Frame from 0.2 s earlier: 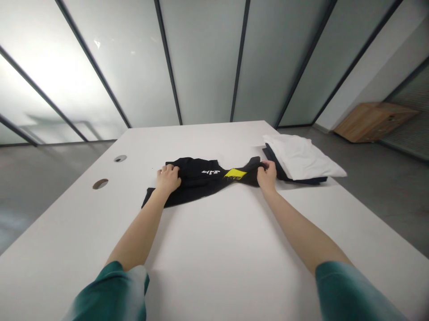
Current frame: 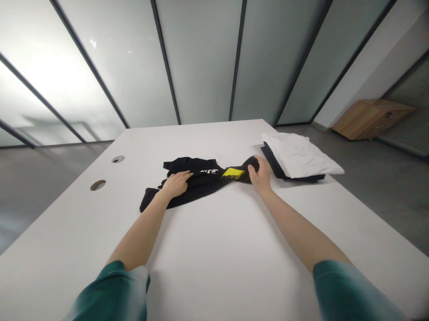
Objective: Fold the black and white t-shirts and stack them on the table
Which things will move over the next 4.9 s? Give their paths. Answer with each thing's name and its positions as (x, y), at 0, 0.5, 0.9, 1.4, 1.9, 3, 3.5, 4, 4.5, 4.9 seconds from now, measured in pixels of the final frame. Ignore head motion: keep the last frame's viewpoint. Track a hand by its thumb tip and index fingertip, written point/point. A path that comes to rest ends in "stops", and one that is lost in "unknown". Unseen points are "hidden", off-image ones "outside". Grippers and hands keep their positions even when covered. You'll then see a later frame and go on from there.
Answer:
black printed t-shirt: (202, 180) (197, 186) (196, 189) (198, 181) (196, 183) (200, 192) (195, 176) (196, 177) (214, 173) (212, 175)
left hand: (184, 182)/(192, 173) (187, 177)/(183, 173) (204, 173)/(202, 169) (185, 150)/(185, 150) (201, 138)/(197, 141) (176, 179)/(174, 178) (189, 153)/(186, 143) (186, 176)/(183, 167) (212, 187)/(216, 175) (190, 186)/(194, 185)
right hand: (250, 166)/(251, 157) (248, 171)/(248, 166) (225, 174)/(228, 171) (252, 158)/(249, 163) (218, 164)/(217, 161) unknown

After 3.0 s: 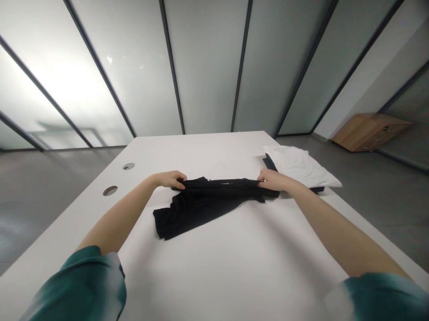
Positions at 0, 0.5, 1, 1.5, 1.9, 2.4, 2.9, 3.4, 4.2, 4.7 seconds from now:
black printed t-shirt: (206, 200) (201, 184) (202, 185) (220, 182) (218, 184) (215, 187) (216, 192) (218, 197) stops
left hand: (185, 187)/(183, 186) (196, 163)/(193, 153) (193, 184)/(190, 175) (218, 195)/(221, 184) (196, 193)/(200, 193) (185, 186)/(185, 190) (207, 214)/(198, 189) (186, 173)/(176, 169) (192, 178)/(183, 170) (196, 197)/(187, 183)

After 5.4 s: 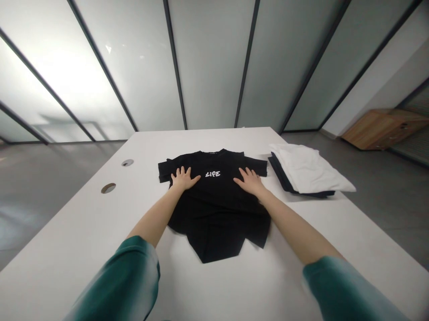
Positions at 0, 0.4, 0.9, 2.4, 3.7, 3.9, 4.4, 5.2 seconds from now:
black printed t-shirt: (217, 202) (216, 204) (218, 199) (221, 203) (217, 207) (217, 208) (217, 208) (219, 211)
right hand: (234, 179)/(239, 170) (231, 170)/(238, 162) (235, 165)/(239, 158) (261, 196)/(259, 191) (238, 201)/(242, 188) (238, 200)/(243, 187) unknown

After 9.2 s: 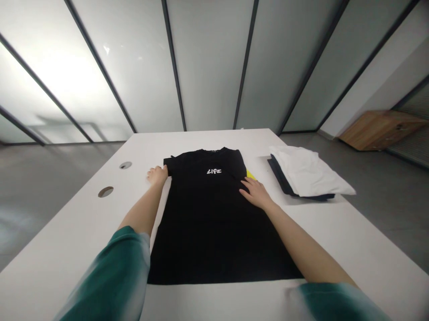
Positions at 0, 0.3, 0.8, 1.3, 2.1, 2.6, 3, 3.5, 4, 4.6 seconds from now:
left hand: (166, 166)/(162, 169) (167, 171)/(165, 171) (170, 171)/(170, 168) (187, 162)/(185, 152) (208, 174)/(203, 165) (213, 182)/(210, 173) (202, 188)/(199, 177) (198, 188)/(194, 177) (174, 204)/(171, 206) (165, 232)/(171, 209)
right hand: (241, 189)/(241, 181) (241, 189)/(240, 182) (241, 189)/(241, 181) (241, 189)/(241, 181) (241, 189)/(240, 182) (241, 189)/(241, 182) (240, 189)/(241, 181) (240, 190)/(242, 179) (264, 208)/(267, 213) (278, 234)/(271, 211)

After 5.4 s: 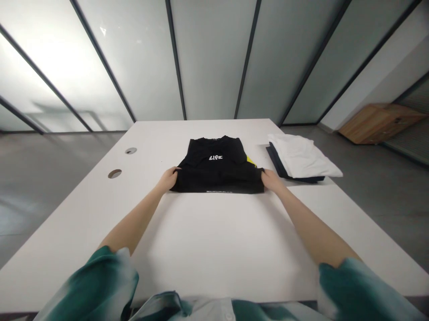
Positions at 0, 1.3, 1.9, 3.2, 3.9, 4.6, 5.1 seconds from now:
black printed t-shirt: (217, 167) (221, 185) (219, 177) (217, 169) stops
left hand: (179, 173)/(183, 173) (185, 191)/(186, 192) (185, 164)/(184, 164) (203, 166)/(198, 158) (201, 167)/(197, 159) (207, 177)/(205, 165) (210, 175)/(203, 163)
right hand: (258, 173)/(255, 177) (262, 192)/(258, 192) (250, 162)/(250, 161) (229, 167)/(233, 159) (234, 168)/(237, 162) (214, 191)/(211, 177) (219, 183)/(216, 172)

